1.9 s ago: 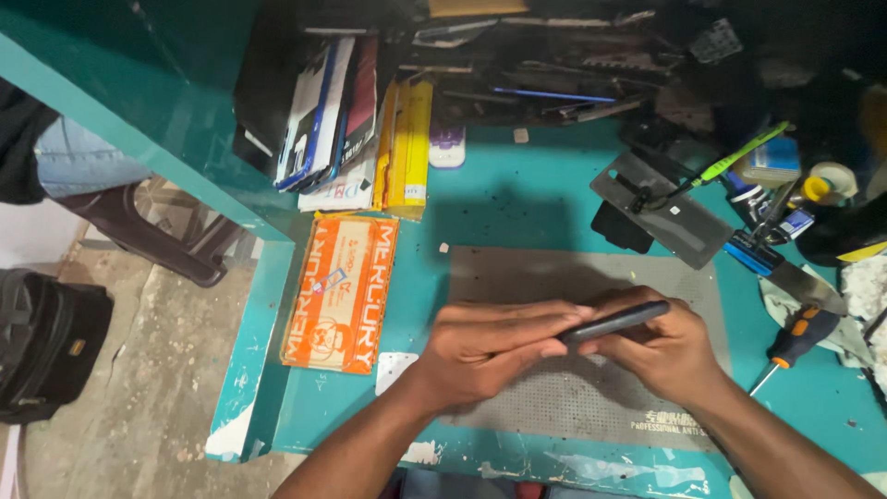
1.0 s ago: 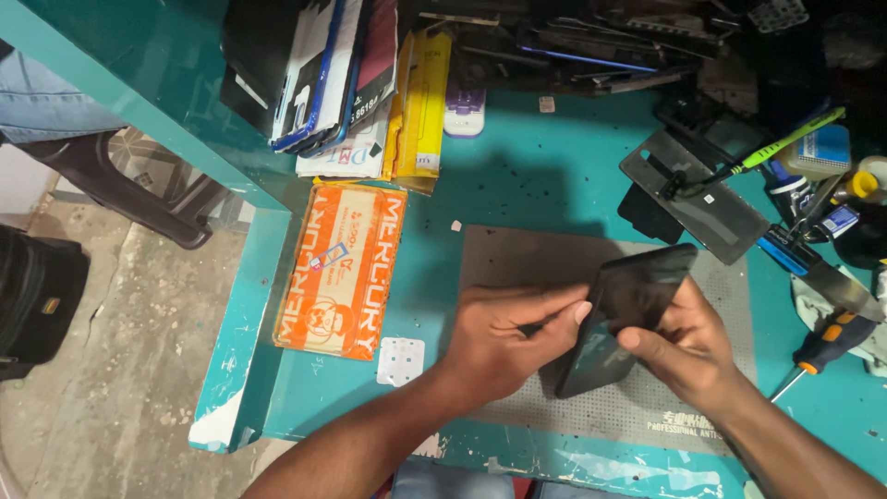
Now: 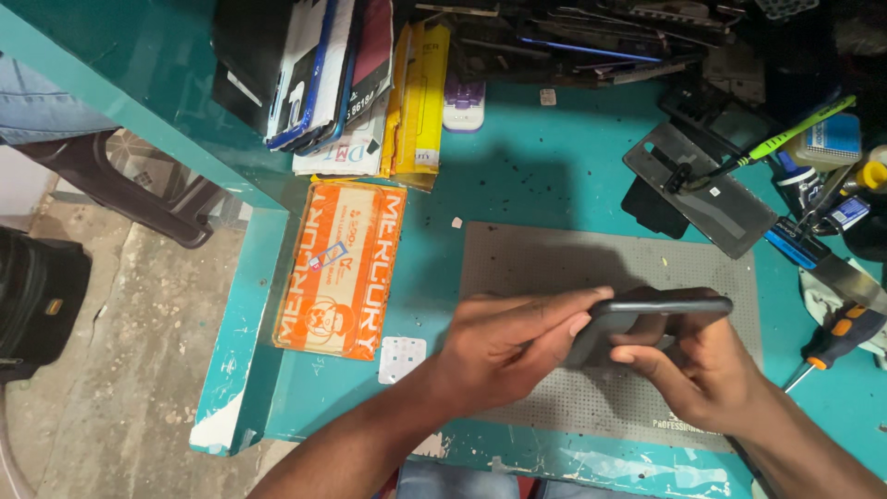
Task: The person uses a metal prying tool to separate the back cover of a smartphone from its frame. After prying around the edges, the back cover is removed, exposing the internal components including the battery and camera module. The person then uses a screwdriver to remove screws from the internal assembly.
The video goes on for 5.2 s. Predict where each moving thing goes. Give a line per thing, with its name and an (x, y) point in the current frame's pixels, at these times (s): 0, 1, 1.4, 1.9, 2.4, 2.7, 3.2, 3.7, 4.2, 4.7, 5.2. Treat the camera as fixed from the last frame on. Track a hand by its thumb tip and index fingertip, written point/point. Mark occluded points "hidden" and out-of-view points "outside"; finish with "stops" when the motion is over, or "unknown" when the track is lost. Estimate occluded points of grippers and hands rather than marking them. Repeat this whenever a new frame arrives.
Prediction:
black smartphone body: (647, 322) (632, 337) (643, 342) (648, 357) (679, 373) (691, 384) (693, 401) (642, 393) (638, 412) (641, 422) (602, 428)
black phone back cover: (658, 304) hidden hidden hidden (681, 363) (691, 377) (693, 393) (642, 383) (638, 405) (641, 416) (601, 421)
left hand: (580, 323)/(597, 290) (577, 330)/(596, 302) (590, 321)/(598, 289) (589, 335)/(605, 309) (591, 382)/(625, 353) (593, 400)/(603, 387) (647, 428)/(604, 414) (570, 413)/(542, 408) (584, 432)/(601, 410) (613, 449)/(604, 426) (557, 466)/(542, 446)
right hand: (625, 355)/(638, 322) (626, 370)/(631, 312) (634, 355)/(654, 294) (623, 383)/(669, 319) (639, 401)/(649, 347) (639, 406)/(670, 345) (639, 419)/(660, 355) (622, 419)/(642, 364) (607, 433)/(622, 400) (606, 436)/(624, 404) (616, 438)/(613, 406)

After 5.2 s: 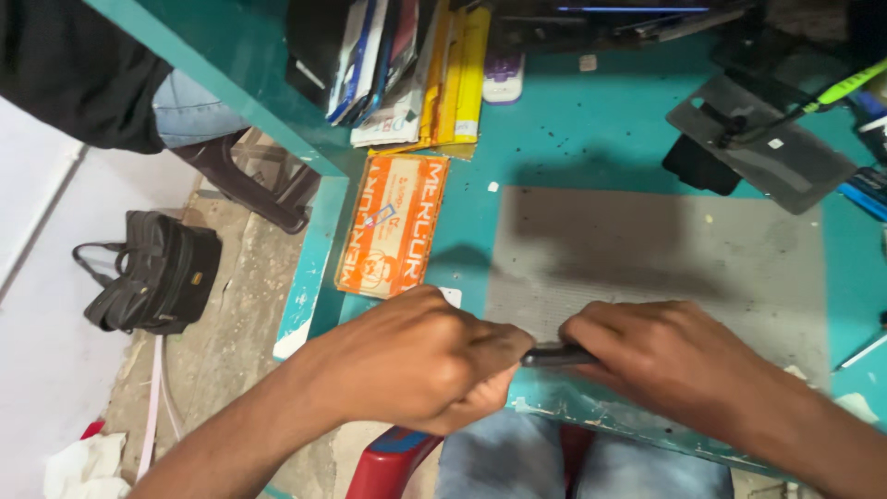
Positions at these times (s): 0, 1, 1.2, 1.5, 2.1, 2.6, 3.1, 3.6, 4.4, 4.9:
black smartphone body: (560, 356) (558, 340) (565, 340) (567, 336) (590, 337) (589, 330) (571, 332) (606, 330) (607, 347) (608, 346)
black phone back cover: (560, 351) (558, 334) (565, 336) (567, 331) (590, 332) (588, 325) (571, 327) (606, 327) (607, 342) (608, 341)
left hand: (500, 375)/(492, 361) (538, 346)/(543, 328) (527, 340)/(538, 317) (510, 326)/(529, 308) (512, 342)/(528, 311) (510, 336)/(527, 302) (506, 344)/(533, 313) (496, 341)/(521, 316) (494, 355)/(512, 334) (509, 351)/(499, 355)
right hand: (588, 375)/(584, 345) (610, 367)/(589, 335) (622, 372)/(596, 331) (618, 369)/(606, 335) (610, 377)/(609, 348) (603, 369)/(612, 334) (616, 360)/(624, 334) (663, 362)/(657, 324) (643, 355)/(650, 332) (631, 357)/(642, 331)

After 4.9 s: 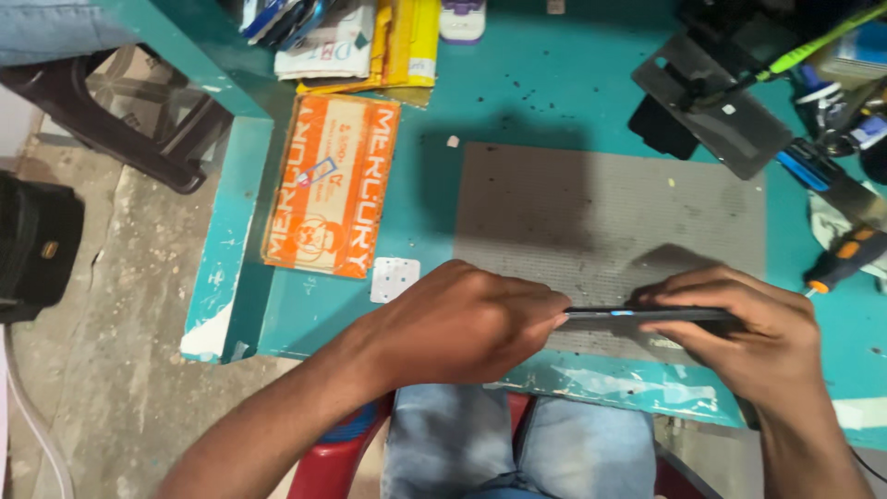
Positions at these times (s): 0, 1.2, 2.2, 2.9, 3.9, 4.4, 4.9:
black smartphone body: (640, 316) (653, 324) (634, 320) (636, 286) (680, 207) (688, 208) (700, 209)
black phone back cover: (640, 310) (653, 316) (633, 312) (635, 279) (652, 207) stops
left hand: (542, 326)/(527, 331) (561, 338)/(575, 338) (516, 334)/(616, 315) (528, 322)/(566, 269) (646, 290)/(681, 127) (644, 289)/(673, 136) (653, 293)/(678, 134)
right hand: (649, 326)/(663, 298) (663, 329)/(667, 301) (658, 329)/(666, 297) (693, 301)/(709, 281) (639, 315)/(712, 182) (650, 274)/(713, 187) (658, 271)/(729, 188)

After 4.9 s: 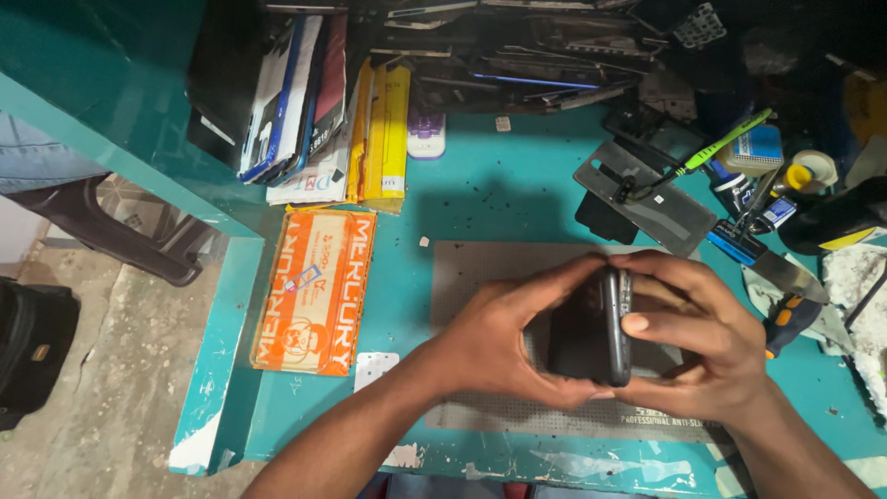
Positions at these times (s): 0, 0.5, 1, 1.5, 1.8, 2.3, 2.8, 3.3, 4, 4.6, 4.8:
black smartphone body: (622, 324) (626, 334) (627, 305) (628, 285) (616, 289) (621, 295) (619, 290) (624, 288) (627, 286) (611, 307) (612, 309)
black phone back cover: (586, 327) (590, 337) (590, 314) (615, 278) (606, 279) (613, 283) (610, 279) (615, 279) (619, 277) (565, 258) (558, 257)
left hand: (594, 401)/(597, 257) (594, 407)/(595, 272) (596, 381)/(598, 250) (578, 341)/(590, 302) (582, 341)/(586, 293) (572, 345)/(590, 297) (580, 342)/(581, 293) (589, 351)/(581, 294) (587, 349)/(566, 282) (529, 285)/(522, 251) (522, 276)/(516, 242)
right hand: (597, 378)/(636, 312) (603, 385)/(636, 318) (609, 367)/(643, 289) (625, 305)/(672, 226) (613, 314)/(668, 228) (612, 314)/(661, 247) (604, 329)/(654, 248) (611, 321)/(669, 256) (615, 316)/(677, 251) (637, 318)/(685, 255) (641, 317)/(681, 257)

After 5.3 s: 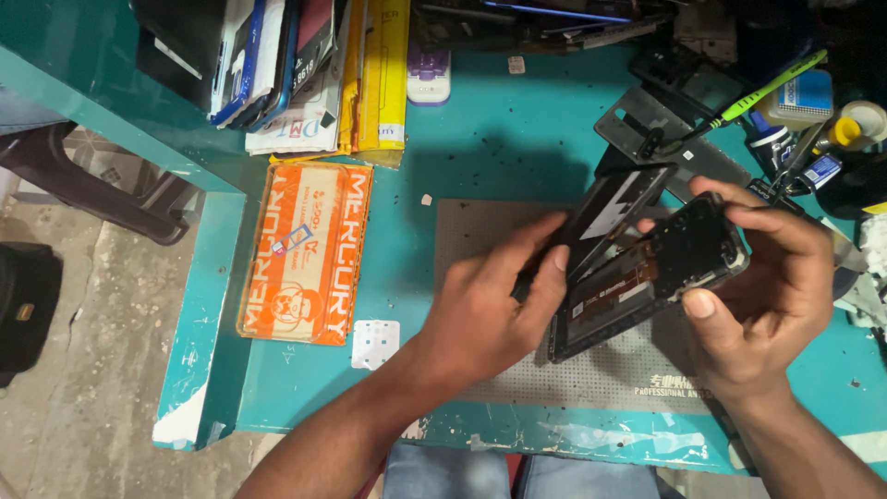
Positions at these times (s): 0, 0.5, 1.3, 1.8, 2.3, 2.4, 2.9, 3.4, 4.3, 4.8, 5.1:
black smartphone body: (647, 279) (664, 295) (658, 324) (625, 311) (591, 325) (595, 322) (598, 308) (589, 321) stops
black phone back cover: (596, 226) (638, 262) (623, 297) (583, 301) (592, 317) (596, 318) (599, 304) (595, 302) (590, 301) (592, 287) (585, 305)
left hand: (561, 261)/(554, 219) (598, 310)/(597, 265) (585, 280)/(592, 297) (554, 306)/(567, 315) (601, 383)/(607, 355) (608, 400)/(623, 361) (595, 363)/(625, 351) (591, 364)/(614, 350) (533, 341)/(572, 286) (554, 329)/(562, 271) (554, 333)/(560, 274)
right hand: (687, 287)/(737, 219) (708, 292)/(736, 221) (721, 240)/(668, 180) (653, 245)/(595, 234) (626, 315)/(608, 273) (628, 306)/(616, 269) (622, 315)/(606, 256) (620, 316)/(606, 253) (638, 270)/(637, 242) (664, 320)/(652, 309) (577, 396)/(570, 372)

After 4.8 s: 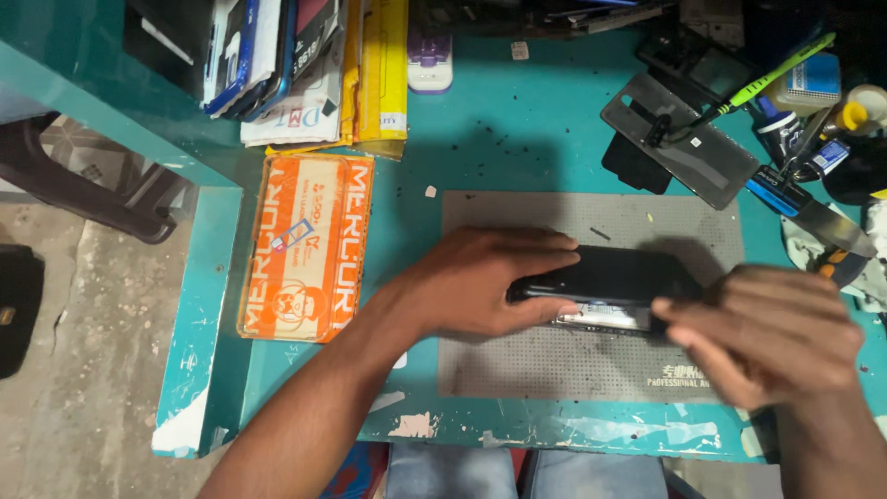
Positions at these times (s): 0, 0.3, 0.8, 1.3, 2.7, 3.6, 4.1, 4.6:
black phone back cover: (603, 276) (596, 294) (604, 277) (608, 280) (599, 275) stops
left hand: (565, 319)/(571, 259) (565, 324)/(568, 263) (546, 319)/(567, 263) (550, 321)/(569, 264) (539, 315)/(564, 262) (537, 316)/(561, 260) (537, 314)/(562, 261) (542, 309)/(558, 261)
right hand: (676, 309)/(664, 297) (587, 387)/(580, 363) (590, 362)/(595, 339) (590, 345)/(564, 319) (678, 353)/(551, 312) (668, 345)/(547, 312) (669, 338)/(539, 316) (685, 333)/(547, 314)

